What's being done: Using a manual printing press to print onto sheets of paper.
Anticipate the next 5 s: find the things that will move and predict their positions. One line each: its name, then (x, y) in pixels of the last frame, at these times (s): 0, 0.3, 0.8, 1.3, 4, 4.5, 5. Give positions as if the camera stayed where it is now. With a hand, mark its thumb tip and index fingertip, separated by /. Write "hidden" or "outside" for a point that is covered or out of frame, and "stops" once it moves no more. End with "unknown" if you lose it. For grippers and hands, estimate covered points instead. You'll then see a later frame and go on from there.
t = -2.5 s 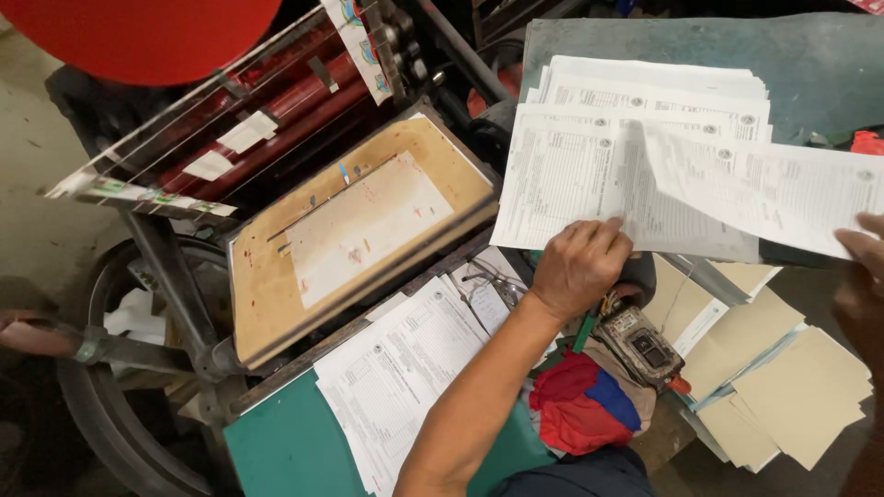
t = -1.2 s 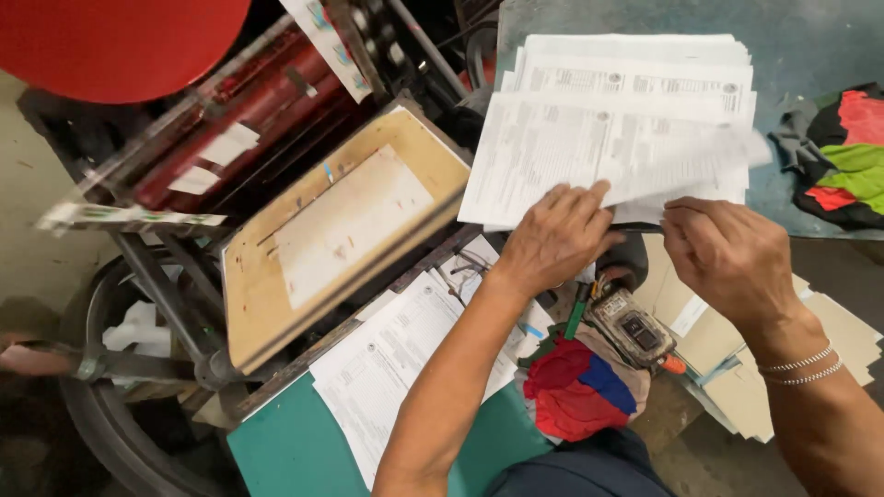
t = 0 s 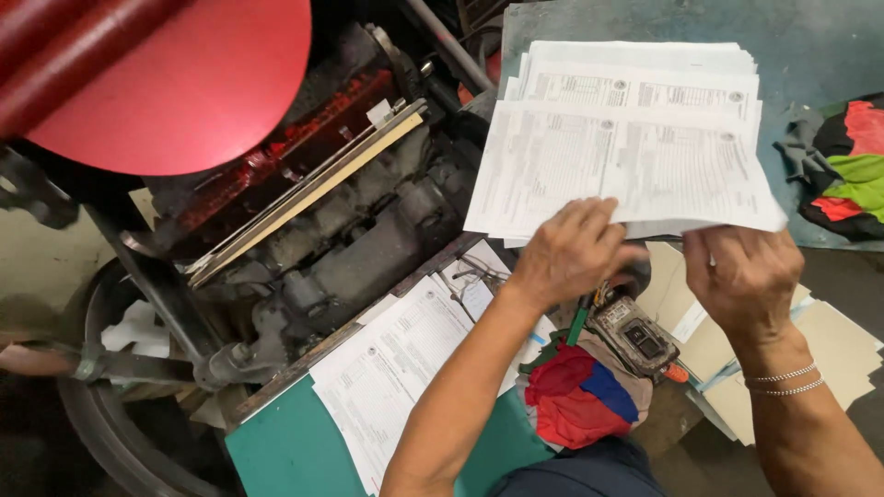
loose stack of white forms: (622, 145) (610, 142) (613, 135) (644, 136) (489, 175) stops
left hand: (634, 242)/(610, 228) (579, 196)/(579, 193) (563, 187)/(569, 181) (631, 211)/(619, 200) (415, 466)/(338, 436) (392, 473)/(313, 438) (159, 383)/(100, 375)
right hand: (685, 231)/(693, 223) (693, 225)/(744, 191) (670, 233)/(667, 208) (742, 194)/(749, 185) unknown

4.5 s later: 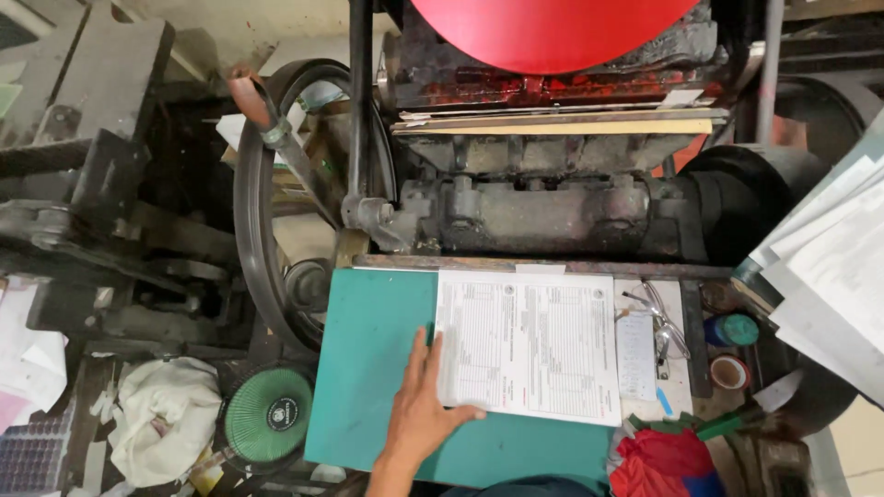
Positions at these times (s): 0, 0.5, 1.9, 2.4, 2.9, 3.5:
press lever with orange handle: (262, 113) (262, 113) (237, 308) (222, 310) stops
white printed form sheet: hidden (700, 263) hidden hidden (539, 176) (512, 293)
white printed form sheet: hidden hidden outside (839, 297) (784, 271) (567, 201)
left hand: (477, 410)/(433, 329) (342, 184)/(311, 142) (287, 349)/(228, 336) (459, 373)/(421, 336) (545, 267)/(528, 221) (457, 336)/(468, 317)

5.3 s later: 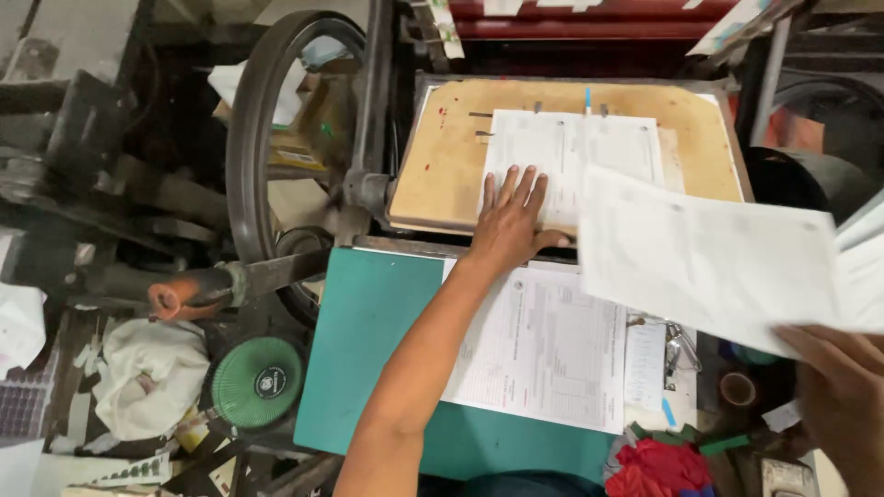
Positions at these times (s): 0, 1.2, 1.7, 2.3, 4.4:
white printed form sheet: (569, 166) (535, 340) (540, 344) (540, 344) hidden
white printed form sheet: (707, 262) hidden hidden (569, 161) (546, 347)
white printed form sheet: hidden hidden hidden (668, 228) (583, 161)
left hand: (564, 240)/(540, 179) (486, 415)/(447, 341) (476, 389)/(433, 327) (556, 246)/(529, 188) (568, 256)/(548, 199)

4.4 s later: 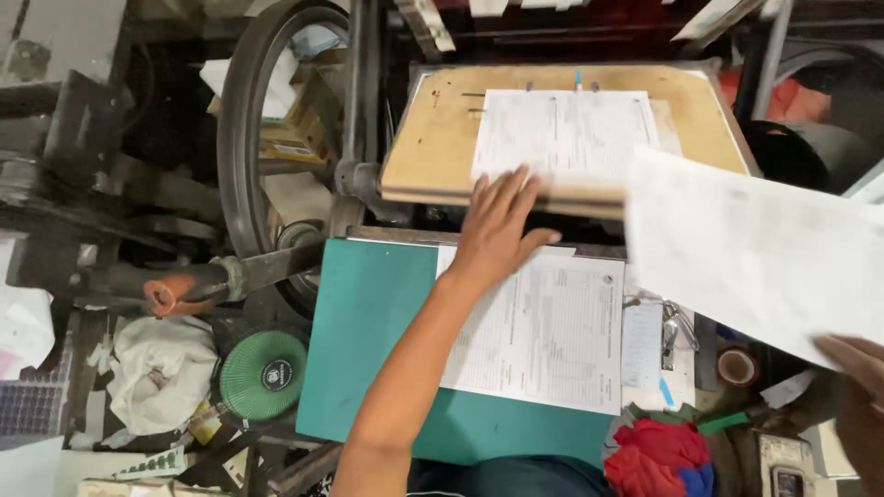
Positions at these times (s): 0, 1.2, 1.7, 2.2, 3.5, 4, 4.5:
white printed form sheet: (566, 138) (532, 314) (538, 307) (538, 307) hidden hidden hidden
white printed form sheet: (760, 255) hidden hidden (564, 142) (521, 318) (531, 314) (531, 314)
left hand: (556, 236)/(534, 179) (480, 389)/(453, 323) (462, 365)/(427, 299) (532, 205)/(512, 156) (475, 389)/(443, 322) (471, 372)/(434, 306) (552, 221)/(527, 161)

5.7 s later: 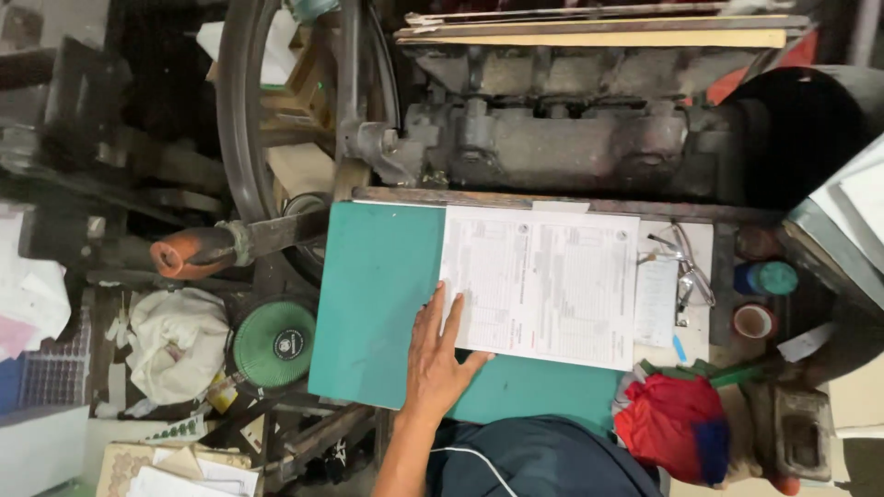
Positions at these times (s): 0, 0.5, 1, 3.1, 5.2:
white printed form sheet: hidden hidden (564, 101) (555, 295) hidden
white printed form sheet: hidden hidden (709, 177) (561, 99) (554, 303)
white printed form sheet: hidden hidden hidden (699, 170) (565, 111)
left hand: (493, 360)/(459, 297) (487, 341)/(443, 276) (558, 192)/(530, 133) (554, 185)/(545, 135) (569, 200)/(545, 141)

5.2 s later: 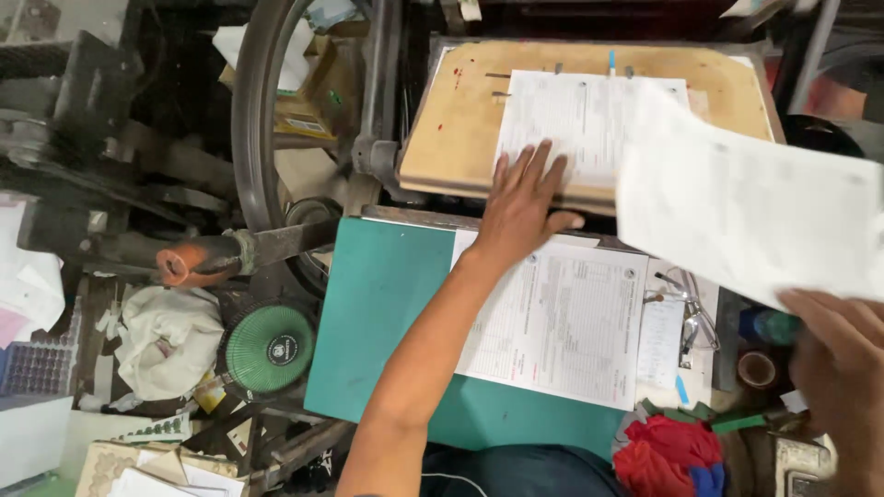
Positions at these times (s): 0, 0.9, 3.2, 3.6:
press lever with orange handle: (207, 258) (207, 258) hidden outside
white printed form sheet: (580, 127) (547, 311) hidden hidden
left hand: (576, 217)/(558, 156) (492, 384)/(453, 315) unknown

